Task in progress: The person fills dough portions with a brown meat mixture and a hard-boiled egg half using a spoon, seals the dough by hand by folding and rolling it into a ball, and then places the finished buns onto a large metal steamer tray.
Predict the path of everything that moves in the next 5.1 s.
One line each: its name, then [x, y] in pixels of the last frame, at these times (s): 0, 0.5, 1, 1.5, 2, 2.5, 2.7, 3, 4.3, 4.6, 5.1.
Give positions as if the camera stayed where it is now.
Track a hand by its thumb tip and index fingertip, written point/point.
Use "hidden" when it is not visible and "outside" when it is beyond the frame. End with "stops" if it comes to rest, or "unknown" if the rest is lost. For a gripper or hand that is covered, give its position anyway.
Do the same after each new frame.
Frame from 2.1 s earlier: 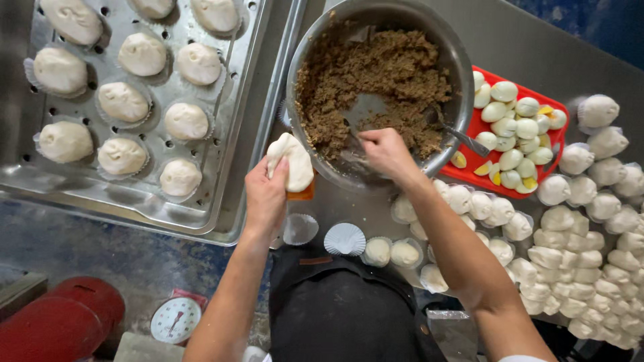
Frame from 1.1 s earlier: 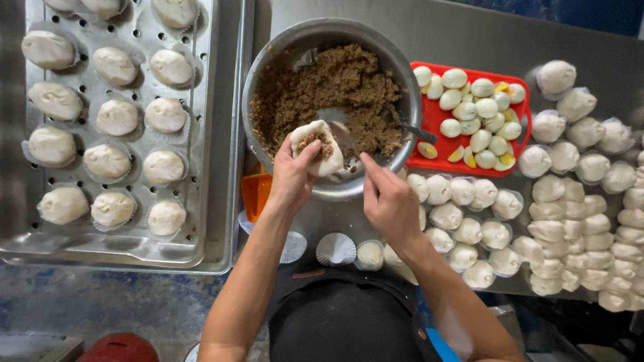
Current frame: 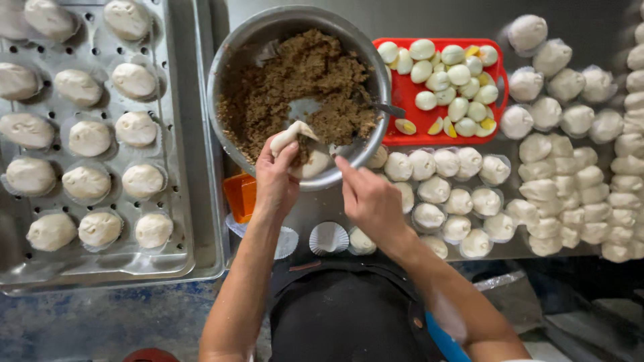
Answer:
white dough bun: [301, 150] [312, 160] [322, 165] [329, 203] [310, 278] [297, 269] [301, 272] [330, 301] [420, 353] [367, 361] outside
metal spoon: [328, 151] [324, 127] stops
boiled egg wedge: [404, 126] [404, 126] [407, 140] [336, 201] [317, 265] [304, 255] [307, 259] [333, 284] hidden hidden hidden
left hand: [291, 143]/[290, 129] [299, 161]/[306, 142] [305, 163]/[317, 147] [333, 203]/[339, 178] [318, 269]/[331, 226] [302, 274]/[300, 229] [307, 279]/[309, 236] [333, 299]/[342, 261] [400, 337]/[415, 307] outside/[358, 328] outside/[332, 306]
right hand: [345, 179]/[338, 157] [416, 126]/[418, 113] [410, 134]/[410, 130] [348, 215]/[352, 199] [334, 267]/[333, 260] [328, 270]/[335, 246] [330, 273]/[332, 255] [355, 294]/[363, 275] [425, 345]/[428, 334] [377, 333]/[377, 315] [338, 338]/[333, 331]

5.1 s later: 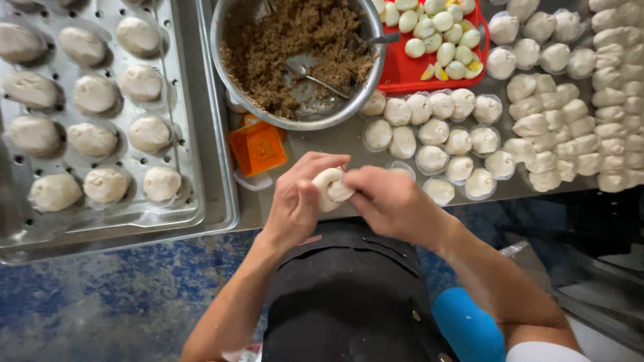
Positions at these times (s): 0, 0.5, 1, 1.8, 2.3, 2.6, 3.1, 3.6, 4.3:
white dough bun: [331, 188] [373, 221] [433, 262] [365, 232] [317, 208] [433, 143] [513, 80] stops
white dough bun: [519, 150] [519, 150] [519, 150] [519, 150] [519, 150] [519, 150] [519, 150] [541, 142] [455, 147]
white paper liner: [298, 189] [298, 189] [298, 189] [298, 189] [312, 203] [424, 148] [527, 82] [527, 82] hidden
left hand: [309, 183]/[342, 161] [364, 228]/[377, 200] [423, 236]/[435, 243] [345, 223]/[342, 209] [283, 223]/[300, 211] [352, 169]/[368, 165] [434, 150]/[438, 154] [478, 127]/[479, 136] [423, 98]/[463, 73]
right hand: [350, 200]/[345, 181] [389, 222]/[391, 207] [446, 263]/[446, 254] [368, 244]/[359, 219] [323, 222]/[313, 200] [429, 160]/[428, 143] [527, 96]/[530, 89] [567, 144]/[560, 135] [447, 107]/[482, 67]

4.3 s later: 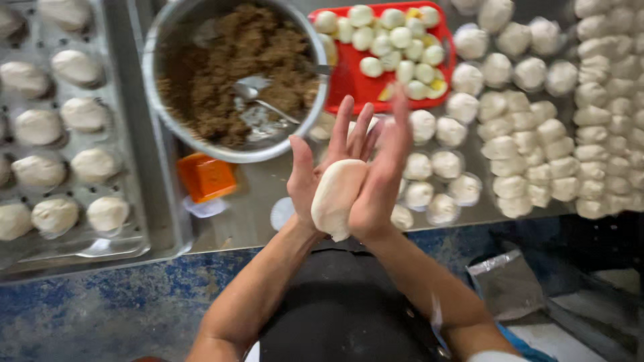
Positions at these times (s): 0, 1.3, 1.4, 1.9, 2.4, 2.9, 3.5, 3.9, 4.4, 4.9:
white dough bun: [338, 197] [221, 213] [218, 205] [195, 170] [223, 121] [159, 140] [229, 121] [244, 125] [244, 126] [230, 133]
metal spoon: [266, 104] [254, 81] [248, 70] [258, 124] [252, 111] [262, 107] [259, 124] [279, 129] [283, 134] [276, 104]
left hand: [293, 143]/[351, 109] [212, 215]/[221, 202] [201, 203]/[215, 194] [179, 172]/[193, 161] [199, 120]/[217, 109] [137, 138]/[153, 127] [206, 120]/[224, 111] [243, 123]/[240, 109] [246, 129]/[237, 113] [207, 133]/[221, 122]
right hand: [305, 162]/[356, 110] [258, 84]/[265, 85] [249, 71]/[252, 65] [255, 125]/[253, 127] [260, 122]/[249, 110] [270, 118]/[266, 111] [268, 145]/[256, 125] [287, 151]/[277, 129] [288, 159]/[280, 137] [350, 127]/[352, 116]

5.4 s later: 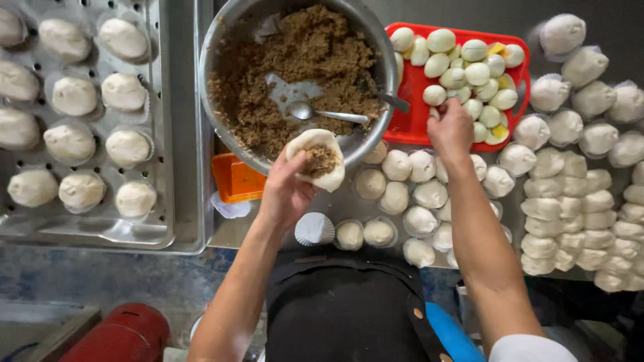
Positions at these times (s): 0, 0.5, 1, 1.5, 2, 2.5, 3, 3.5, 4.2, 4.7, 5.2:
white dough bun: [316, 159] [321, 178] [291, 215] [258, 238] [281, 239] [274, 269] [299, 262] [301, 235] outside outside [265, 304]
boiled egg wedge: [435, 113] [408, 160] [316, 198] [289, 201] [306, 209] [303, 226] [313, 213] [322, 201] hidden hidden hidden
left hand: [303, 153]/[313, 136] [326, 167]/[330, 154] [326, 198]/[328, 168] [291, 213]/[291, 175] [309, 223]/[305, 183] [314, 227]/[320, 195] [325, 234]/[342, 213] [318, 212]/[317, 173] [236, 346]/[268, 248] [248, 285]/[322, 239] [286, 236]/[321, 207]
right hand: [435, 115]/[443, 111] [414, 161]/[412, 148] [330, 223]/[328, 209] [324, 215]/[328, 194] [329, 223]/[331, 206] [320, 247]/[330, 239] [323, 243]/[330, 233] [324, 225]/[337, 208] [302, 285]/[309, 275] [310, 278]/[314, 262] [319, 248]/[323, 238]

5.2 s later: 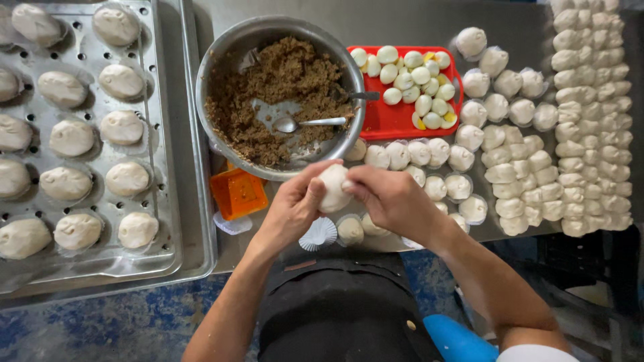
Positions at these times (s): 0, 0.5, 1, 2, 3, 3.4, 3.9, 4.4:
white dough bun: [333, 188] [334, 183] [322, 227] [465, 189] [484, 185] stops
white dough bun: [513, 224] [513, 224] [513, 224] [513, 224] [502, 226] [491, 249] [549, 315] [371, 273]
white paper liner: [318, 233] [318, 233] [316, 228] [457, 192] [444, 169] hidden hidden hidden
left hand: [321, 180]/[339, 164] [325, 184]/[326, 158] [279, 232]/[287, 227] [290, 215]/[278, 201] [339, 189]/[330, 176] [445, 188]/[474, 189] [431, 191]/[474, 152] [324, 186]/[342, 142]
right hand: [349, 188]/[351, 176] [348, 223]/[358, 158] [328, 240]/[310, 226] [463, 193]/[488, 184] [487, 229]/[494, 227] [452, 239]/[446, 226] [515, 250]/[598, 171] [375, 256]/[387, 242]

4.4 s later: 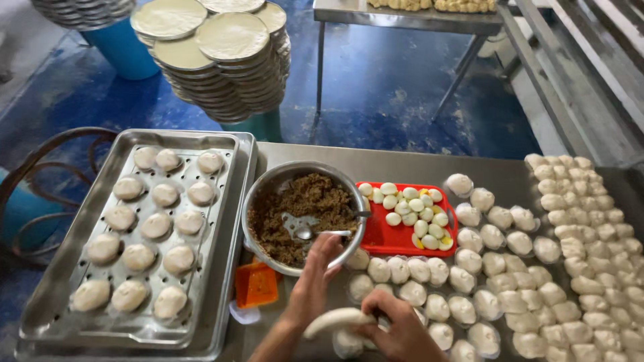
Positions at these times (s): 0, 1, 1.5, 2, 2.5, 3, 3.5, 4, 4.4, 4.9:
white dough bun: [339, 321] [251, 277] [246, 278] [246, 261] [274, 252] [273, 222] [240, 247] [270, 244] [273, 230] [273, 237]
metal spoon: [320, 233] [308, 224] [317, 227] [327, 235] [310, 239] [320, 245] [314, 249] [302, 258] [300, 246] [309, 242]
left hand: [311, 250]/[330, 228] [258, 290]/[270, 281] [241, 283]/[257, 278] [252, 266]/[262, 261] [269, 256]/[283, 250] [267, 229]/[278, 219] [236, 253]/[242, 246] [267, 249]/[278, 244] [277, 235]/[276, 228] [266, 246]/[268, 238]
right hand: [355, 327]/[365, 314] [328, 227]/[329, 225] [323, 224]/[327, 223] [333, 245]/[331, 244] [324, 243]/[316, 237] [330, 254]/[323, 246] [322, 256]/[315, 250] [317, 264]/[308, 251] [317, 263]/[310, 243] [357, 246]/[358, 245]

